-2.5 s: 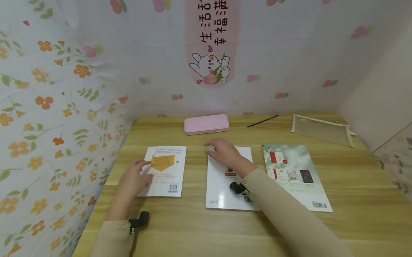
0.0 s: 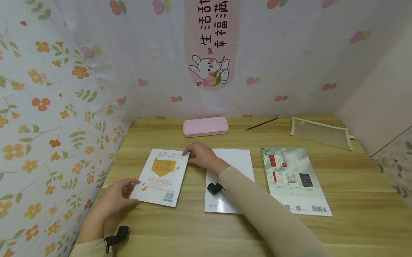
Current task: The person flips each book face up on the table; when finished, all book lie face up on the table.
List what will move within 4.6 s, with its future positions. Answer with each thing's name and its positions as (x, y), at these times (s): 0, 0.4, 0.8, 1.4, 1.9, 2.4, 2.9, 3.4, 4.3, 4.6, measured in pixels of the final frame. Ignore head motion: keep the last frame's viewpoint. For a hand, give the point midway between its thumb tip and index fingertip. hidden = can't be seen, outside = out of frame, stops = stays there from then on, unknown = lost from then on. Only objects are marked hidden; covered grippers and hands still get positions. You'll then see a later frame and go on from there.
white picture book with orange bear cover: (162, 176) (160, 174) (160, 169) (160, 161) (159, 153) (158, 151) (160, 158) (165, 168) (167, 175) (165, 175)
left hand: (141, 193) (140, 194) (138, 191) (132, 179) (127, 172) (121, 167) (126, 170) (137, 178) (141, 186) (143, 172)
right hand: (187, 160) (186, 157) (186, 152) (188, 145) (192, 139) (193, 139) (192, 146) (192, 156) (191, 165) (189, 173)

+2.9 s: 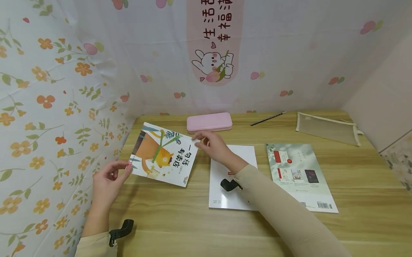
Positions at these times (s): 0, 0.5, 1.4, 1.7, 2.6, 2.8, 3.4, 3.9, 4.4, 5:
white picture book with orange bear cover: (164, 155) (169, 165) (171, 171) (169, 171) (171, 171) (171, 172) (171, 172) (170, 168) stops
left hand: (131, 166) (141, 174) (146, 182) (147, 169) (155, 156) (154, 157) (149, 166) (148, 171) (145, 178) (147, 187)
right hand: (195, 142) (196, 153) (195, 162) (193, 169) (189, 191) (191, 190) (197, 180) (200, 167) (200, 156) (196, 151)

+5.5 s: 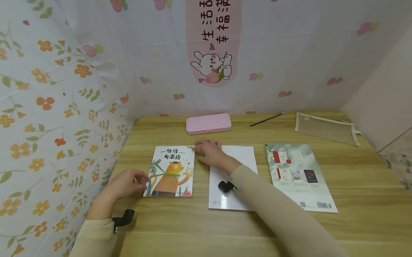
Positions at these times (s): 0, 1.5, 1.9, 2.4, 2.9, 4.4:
left hand: (148, 185) (201, 185) (210, 190) (213, 196) (215, 199) (206, 198)
right hand: (196, 154) (247, 152) (254, 153) (256, 153) (255, 154) (257, 148)

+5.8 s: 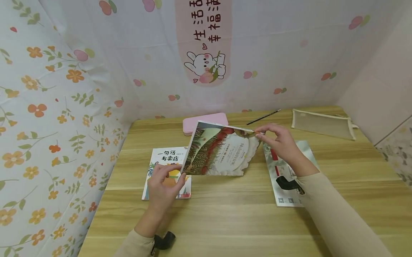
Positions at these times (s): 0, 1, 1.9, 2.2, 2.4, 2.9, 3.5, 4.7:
book with floral cover and white back: (221, 150) (225, 165) (229, 174) stops
left hand: (184, 172) (194, 179) (204, 198) (206, 199) (206, 200) (203, 185) (197, 166) (197, 170)
right hand: (258, 134) (255, 148) (248, 152) (247, 152) (246, 154) (251, 158) (258, 176) (262, 179)

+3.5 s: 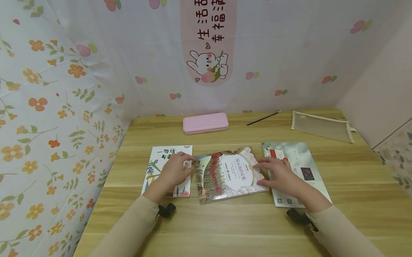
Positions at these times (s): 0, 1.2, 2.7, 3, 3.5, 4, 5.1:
left hand: (197, 165) (197, 169) (196, 192) (200, 194) (206, 201) (209, 202) (245, 189)
right hand: (258, 176) (262, 180) (257, 159) (254, 156) (249, 151) (248, 149) (297, 150)

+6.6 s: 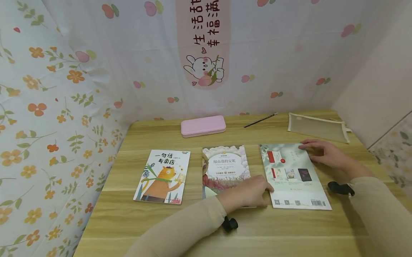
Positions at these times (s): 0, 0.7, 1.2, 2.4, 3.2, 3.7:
magazine with white cover and green back: (292, 175) (295, 174) (296, 169) (290, 149) (290, 147) (290, 162)
left hand: (273, 200) (274, 201) (270, 195) (257, 163) (258, 164) (259, 175)
right hand: (307, 153) (312, 152) (319, 148) (328, 132) (326, 134) (322, 147)

